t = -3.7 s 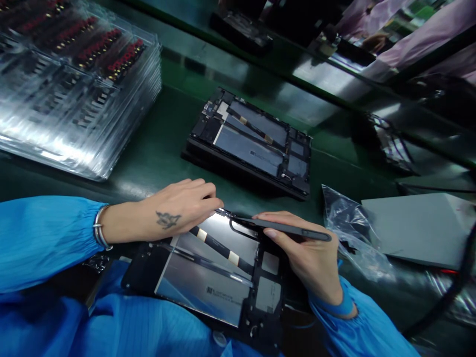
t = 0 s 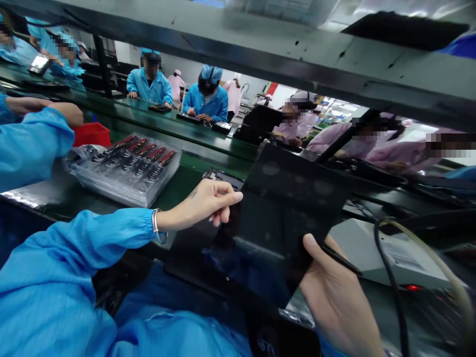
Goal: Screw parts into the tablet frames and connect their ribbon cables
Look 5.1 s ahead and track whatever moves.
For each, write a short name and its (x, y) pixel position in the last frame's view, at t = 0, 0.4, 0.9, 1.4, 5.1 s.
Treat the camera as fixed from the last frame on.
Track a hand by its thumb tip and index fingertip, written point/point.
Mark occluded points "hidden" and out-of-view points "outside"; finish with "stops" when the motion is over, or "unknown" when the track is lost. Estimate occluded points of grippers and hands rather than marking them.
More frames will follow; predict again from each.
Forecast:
black tablet frame with screen: (279, 223) (268, 236) (262, 241) (223, 255) (184, 146)
black tweezers: (336, 258) (317, 256) (310, 252) (292, 289) (382, 289)
left hand: (248, 195)/(229, 208) (233, 198)/(220, 212) (233, 200)/(220, 213) (235, 217)/(229, 207) unknown
right hand: (300, 235)/(306, 221) (285, 230)/(286, 218) (284, 229)/(279, 221) (257, 295)/(241, 273) (364, 276)/(357, 273)

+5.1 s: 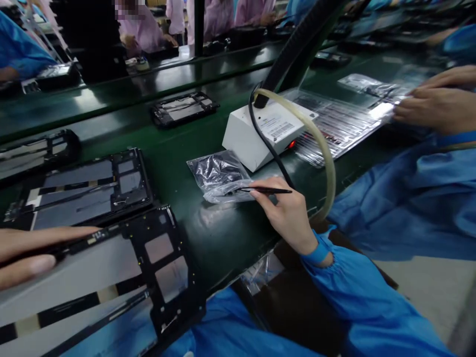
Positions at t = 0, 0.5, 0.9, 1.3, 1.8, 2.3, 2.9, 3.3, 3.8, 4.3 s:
black tablet frame with screen: hidden hidden (88, 326) (102, 317) (116, 308) (127, 301) (112, 356) (111, 355) outside outside
black tweezers: (266, 190) (265, 189) (276, 201) outside outside (185, 275) (114, 257) stops
right hand: (251, 190)/(247, 188) (250, 189)/(247, 187) (260, 197)/(254, 194) outside outside (190, 280)/(176, 268) (104, 265)/(108, 264) (103, 268)/(108, 264) (101, 271)/(105, 270) (102, 267)/(105, 267)

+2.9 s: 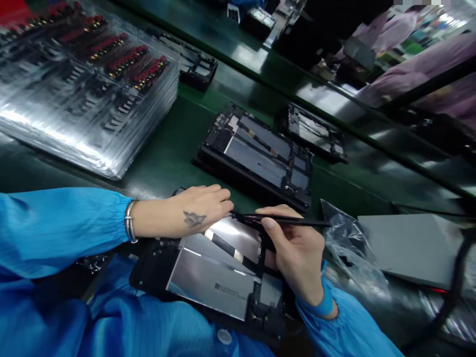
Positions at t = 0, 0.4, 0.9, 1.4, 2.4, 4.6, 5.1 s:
black tablet frame with screen: (214, 268) (213, 266) (214, 265) (213, 265) (212, 265) (213, 282) (213, 282)
black tweezers: (283, 219) (280, 217) (280, 219) (282, 219) (282, 218) hidden (241, 203)
left hand: (218, 215)/(217, 217) (221, 215)/(217, 216) (221, 215)/(216, 217) (213, 214)/(215, 218) (207, 213)/(216, 219) outside (199, 263)/(204, 247)

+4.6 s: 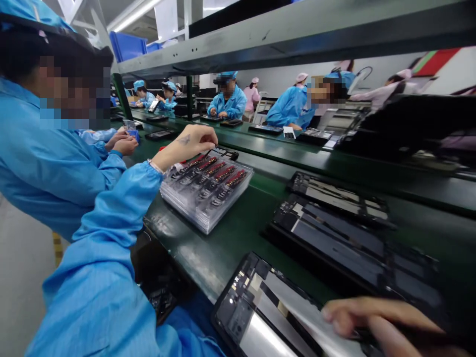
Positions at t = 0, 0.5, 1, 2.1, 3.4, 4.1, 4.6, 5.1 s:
black tweezers: hidden (315, 264) (323, 276) (296, 292) (330, 279) (322, 292) (318, 293) (313, 294)
thin black ribbon cable: hidden (293, 241) (287, 256) (254, 262) hidden (273, 288) (265, 295) (258, 302)
left hand: (215, 148)/(216, 147) (281, 309)/(284, 301) (288, 273)/(283, 264) (157, 272)/(152, 268) (289, 273)/(298, 269) (272, 263)/(269, 266) (172, 248)/(177, 246) (172, 255)/(181, 254)

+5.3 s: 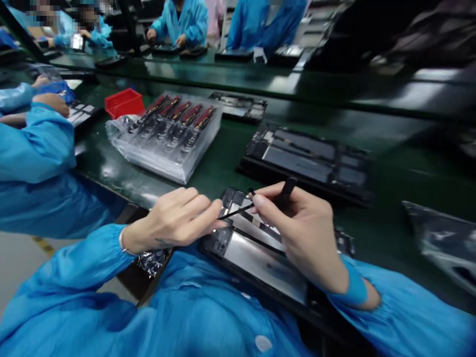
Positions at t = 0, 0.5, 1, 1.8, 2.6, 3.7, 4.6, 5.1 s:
black tweezers: (286, 193) (293, 186) (327, 213) (326, 236) (323, 232) (334, 234) (325, 233) (322, 231)
thin black ribbon cable: (238, 210) (255, 182) (268, 196) (291, 220) (290, 221) (293, 221) stops
left hand: (219, 223)/(218, 208) (259, 174)/(255, 179) (264, 203)/(271, 202) (262, 214)/(271, 212) (265, 218)/(275, 214) (259, 215)/(282, 212) (262, 217)/(283, 217) (276, 213)/(290, 216)
right hand: (251, 195)/(251, 201) (262, 182)/(254, 184) (293, 199)/(289, 209) (323, 230)/(319, 240) (319, 226)/(318, 237) (319, 228)/(319, 235) (317, 230)/(318, 235) (314, 227)/(319, 233)

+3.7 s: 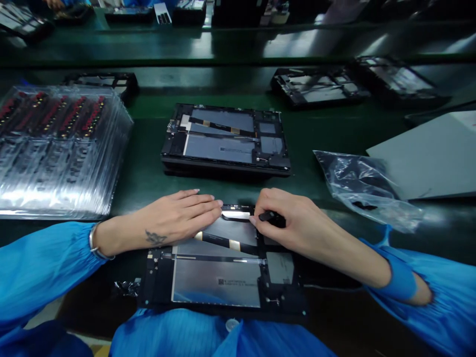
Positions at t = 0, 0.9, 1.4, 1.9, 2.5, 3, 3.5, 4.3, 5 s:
black tablet frame with screen: (222, 263) (222, 263) (222, 263) (217, 257) (218, 248) (357, 326) hidden (264, 241) (372, 247)
black tweezers: (269, 217) (263, 218) (260, 217) outside (250, 352) hidden outside (357, 253) hidden
thin black ribbon cable: (234, 216) (235, 216) (234, 215) (255, 219) (255, 219) hidden hidden hidden hidden
left hand: (201, 226)/(221, 214) (203, 228)/(223, 218) (213, 223)/(228, 216) (227, 215)/(240, 213) (225, 194)/(220, 197) (263, 192)/(259, 185) (242, 254)/(211, 262) (215, 190)/(199, 219) (222, 224)/(205, 219)

